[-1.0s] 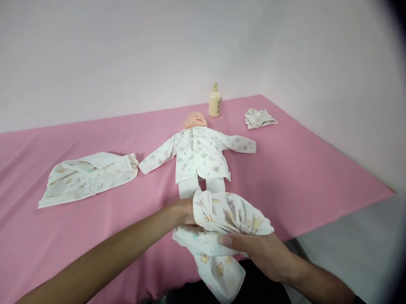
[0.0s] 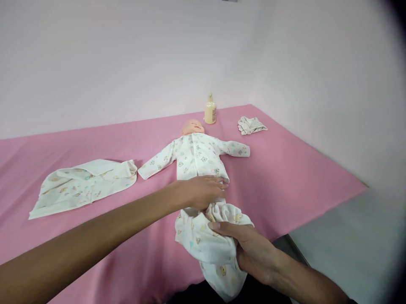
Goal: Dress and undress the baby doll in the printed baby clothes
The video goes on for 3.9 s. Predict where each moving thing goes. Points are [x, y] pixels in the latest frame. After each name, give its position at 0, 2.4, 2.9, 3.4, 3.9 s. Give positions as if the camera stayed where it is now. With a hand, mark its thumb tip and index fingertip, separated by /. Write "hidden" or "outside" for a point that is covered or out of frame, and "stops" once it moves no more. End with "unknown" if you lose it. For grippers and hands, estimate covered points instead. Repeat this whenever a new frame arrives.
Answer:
white printed baby pants: [216, 241] [229, 246] [238, 243] [241, 241] [242, 236]
left hand: [208, 204]/[224, 202] [234, 202]/[242, 187] [228, 199]/[242, 191] [225, 198]/[237, 196] [228, 200]/[239, 199]
right hand: [213, 227]/[204, 222] [252, 234]/[240, 223] [272, 234]/[257, 218] [279, 234]/[262, 216] [271, 234]/[260, 217]

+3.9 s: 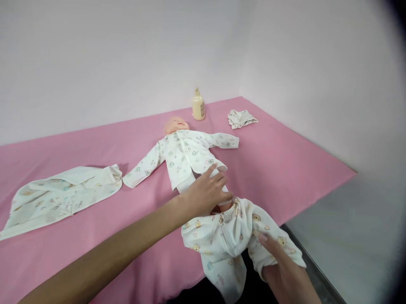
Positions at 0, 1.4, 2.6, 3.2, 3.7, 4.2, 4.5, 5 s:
white printed baby pants: [232, 238] [233, 238] [232, 230] [233, 230] [232, 229] [228, 233] [226, 231] [219, 225]
left hand: [219, 199]/[230, 197] [226, 218]/[226, 209] [219, 207]/[217, 207] [231, 226]/[229, 195] [211, 210]/[215, 210] [203, 196]/[210, 199] [203, 186]/[208, 188] [198, 178]/[202, 178]
right hand: [261, 233]/[250, 215] [235, 227]/[232, 210] [247, 220]/[238, 202] [247, 218]/[238, 202] [242, 220]/[232, 205] [244, 257]/[238, 234] [252, 258]/[243, 241] [248, 270]/[239, 242]

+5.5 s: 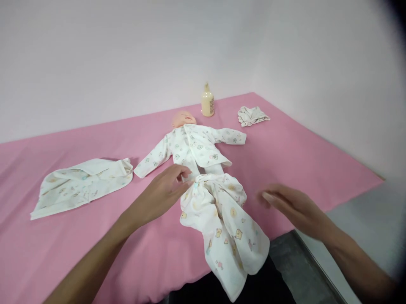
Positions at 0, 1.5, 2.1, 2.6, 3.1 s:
white printed baby pants: [223, 223] [221, 212] stops
left hand: [193, 181]/[190, 180] [182, 190]/[181, 176] [178, 176]/[176, 177] [178, 181]/[176, 179] [179, 184]/[180, 178]
right hand: [267, 199]/[255, 197] [224, 177]/[222, 174] [223, 166]/[224, 168] [216, 150]/[219, 152] unknown

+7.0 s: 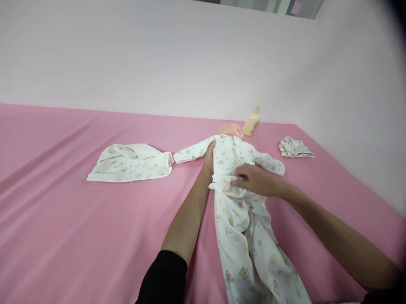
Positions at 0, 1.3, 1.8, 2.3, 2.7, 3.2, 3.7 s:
right hand: [234, 182]/[246, 185] [219, 165]/[219, 164] [221, 138]/[224, 140] [249, 168]/[252, 157] [262, 152]/[263, 156] [247, 160]/[246, 148] [218, 139]/[222, 141]

